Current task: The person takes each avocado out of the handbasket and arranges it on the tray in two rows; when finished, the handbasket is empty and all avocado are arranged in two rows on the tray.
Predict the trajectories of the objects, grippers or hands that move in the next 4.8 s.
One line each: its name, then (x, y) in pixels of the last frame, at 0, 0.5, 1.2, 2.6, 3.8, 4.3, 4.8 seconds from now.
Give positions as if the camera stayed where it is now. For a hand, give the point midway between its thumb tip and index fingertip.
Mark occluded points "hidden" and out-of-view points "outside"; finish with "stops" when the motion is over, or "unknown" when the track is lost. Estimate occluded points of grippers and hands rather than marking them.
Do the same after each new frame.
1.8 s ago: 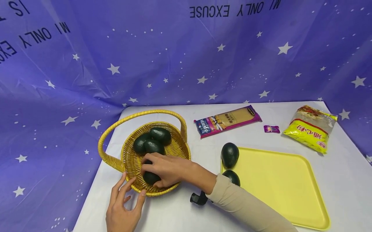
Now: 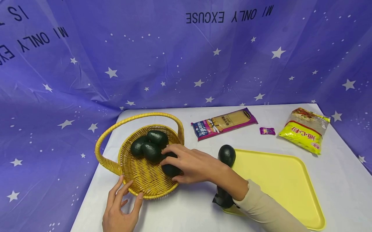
dark green avocado: (171, 165) (180, 161) (193, 156) (223, 150) (254, 152) (267, 156) (274, 157)
right hand: (166, 174) (174, 170) (187, 165) (219, 157) (249, 156) (262, 161) (268, 163)

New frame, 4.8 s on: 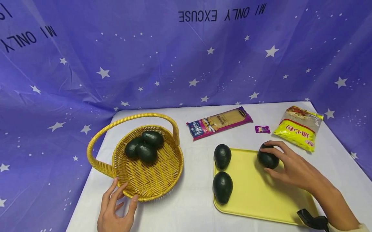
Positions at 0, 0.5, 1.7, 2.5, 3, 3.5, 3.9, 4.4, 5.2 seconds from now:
dark green avocado: (269, 156) (278, 157) (293, 163) stops
right hand: (263, 162) (272, 163) (287, 165) (287, 164) (273, 160) (257, 157) (243, 159) (225, 160) (200, 161)

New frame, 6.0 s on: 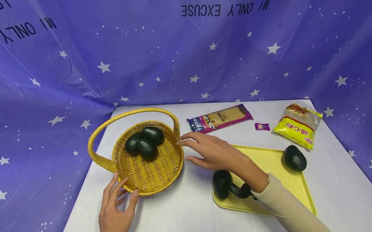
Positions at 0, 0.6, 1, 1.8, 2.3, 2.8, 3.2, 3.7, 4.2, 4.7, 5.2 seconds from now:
dark green avocado: (147, 148) (147, 148) (147, 148) (147, 148) (147, 149) (148, 149) (152, 153) (154, 154) (155, 153) (158, 154) (164, 157)
right hand: (181, 153) (165, 155) (157, 157) (149, 154) (144, 153) (143, 156) (148, 160) (149, 161) (151, 160) (154, 162) (161, 165)

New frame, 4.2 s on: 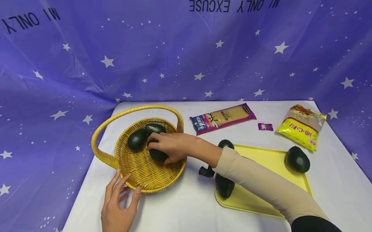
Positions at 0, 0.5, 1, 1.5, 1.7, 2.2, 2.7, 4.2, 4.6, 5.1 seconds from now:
dark green avocado: (158, 151) (161, 152) (168, 155) (176, 155) (181, 153) (189, 150) (201, 147) (235, 144) (243, 143) (249, 146)
right hand: (154, 158) (157, 160) (164, 163) (172, 162) (176, 162) (185, 158) (197, 154) (232, 149) (240, 148) (247, 150)

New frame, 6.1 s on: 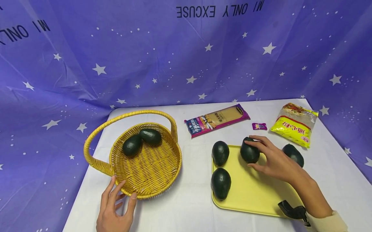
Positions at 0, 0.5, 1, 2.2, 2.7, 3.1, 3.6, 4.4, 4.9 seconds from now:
right hand: (247, 155) (249, 159) (251, 159) (248, 156) (247, 154) (241, 153) (231, 152) (209, 154) (196, 155)

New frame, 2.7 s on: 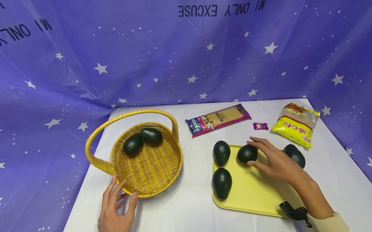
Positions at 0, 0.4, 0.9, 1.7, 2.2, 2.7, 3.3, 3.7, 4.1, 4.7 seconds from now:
right hand: (248, 154) (243, 152) (233, 152) (210, 153) (197, 155) (184, 156) (172, 158) (166, 157) (160, 154) (151, 150)

